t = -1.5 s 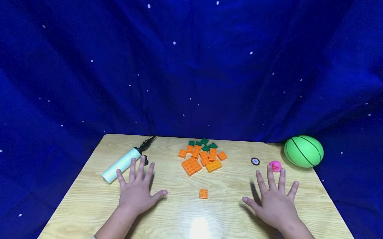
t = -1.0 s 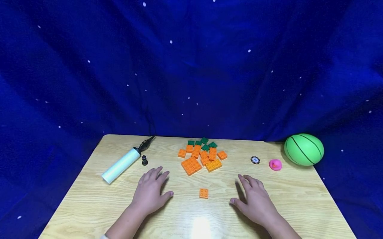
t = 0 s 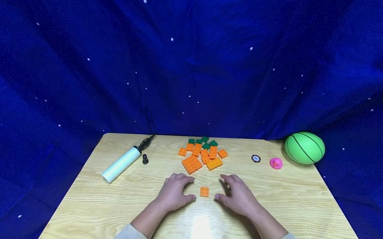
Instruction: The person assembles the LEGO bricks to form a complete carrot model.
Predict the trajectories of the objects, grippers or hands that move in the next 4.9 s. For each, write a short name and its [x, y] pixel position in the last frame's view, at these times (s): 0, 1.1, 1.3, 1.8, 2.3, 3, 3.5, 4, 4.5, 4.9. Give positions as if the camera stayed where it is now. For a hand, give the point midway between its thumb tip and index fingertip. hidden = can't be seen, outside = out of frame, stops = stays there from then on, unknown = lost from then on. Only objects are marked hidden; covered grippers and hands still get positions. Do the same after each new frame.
yellow-orange rectangular brick: [214, 164] [214, 164] [214, 164] [214, 164] [214, 165] [217, 170] [216, 177] [211, 183] [207, 187] [206, 188]
left hand: [197, 185] [205, 188] [206, 189] [206, 190] [205, 190] [206, 189] [206, 189] [206, 183] stops
right hand: [219, 182] [218, 170] [217, 167] [216, 161] [218, 163] [220, 168] [219, 174] [214, 180] [210, 185] [210, 186]

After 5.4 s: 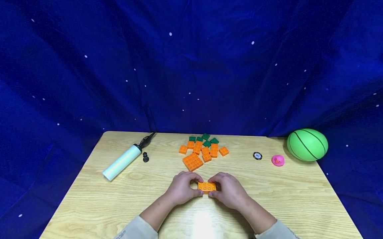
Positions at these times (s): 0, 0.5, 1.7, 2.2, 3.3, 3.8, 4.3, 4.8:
orange rectangular brick: [196, 161] [196, 161] [196, 161] [196, 161] [196, 161] [202, 164] [207, 168] [212, 173]
right hand: [210, 185] [210, 185] [210, 187] [210, 178] [202, 163] [205, 168] [211, 171] [217, 173]

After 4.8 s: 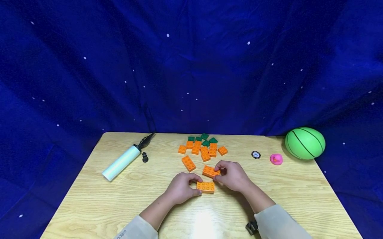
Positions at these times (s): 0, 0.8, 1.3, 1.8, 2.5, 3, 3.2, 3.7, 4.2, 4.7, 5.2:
orange rectangular brick: [211, 173] [215, 178] [215, 184] stops
left hand: [204, 185] [204, 185] [204, 185] [204, 185] [205, 185] [204, 185] [203, 184] [199, 180] [194, 170] [192, 162] [192, 162]
right hand: [216, 172] [218, 176] [217, 181] stops

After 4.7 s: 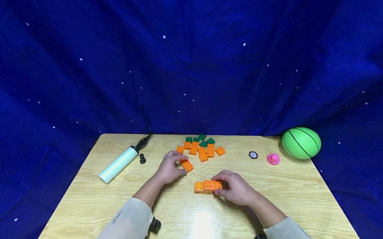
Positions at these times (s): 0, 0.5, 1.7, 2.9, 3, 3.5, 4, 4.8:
orange rectangular brick: [187, 165] [186, 165] [186, 171] [192, 178] [192, 179] [193, 181] stops
left hand: [190, 163] [189, 162] [189, 168] [195, 176] [196, 177] [198, 180] stops

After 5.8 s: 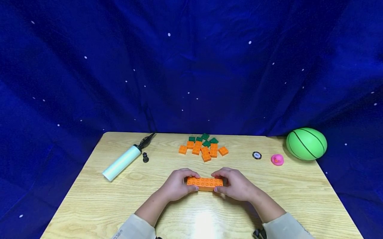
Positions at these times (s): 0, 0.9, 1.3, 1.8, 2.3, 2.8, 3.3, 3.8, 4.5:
small orange square brick: [223, 151] [223, 151] [223, 151] [223, 152] [223, 151] [224, 153] [225, 157] [223, 162] [220, 174]
right hand: [214, 179] [216, 165] [218, 158] [221, 152] [222, 150] [224, 152] [225, 155] [225, 159] [222, 171]

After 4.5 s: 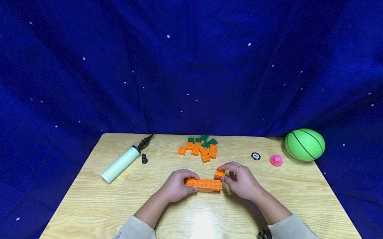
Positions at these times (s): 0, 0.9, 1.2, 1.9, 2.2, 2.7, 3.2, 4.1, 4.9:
small orange square brick: [220, 175] [218, 182] stops
right hand: [221, 172] [219, 181] [219, 181] [219, 182] [218, 181] [218, 174] [216, 165] [209, 158] [210, 163]

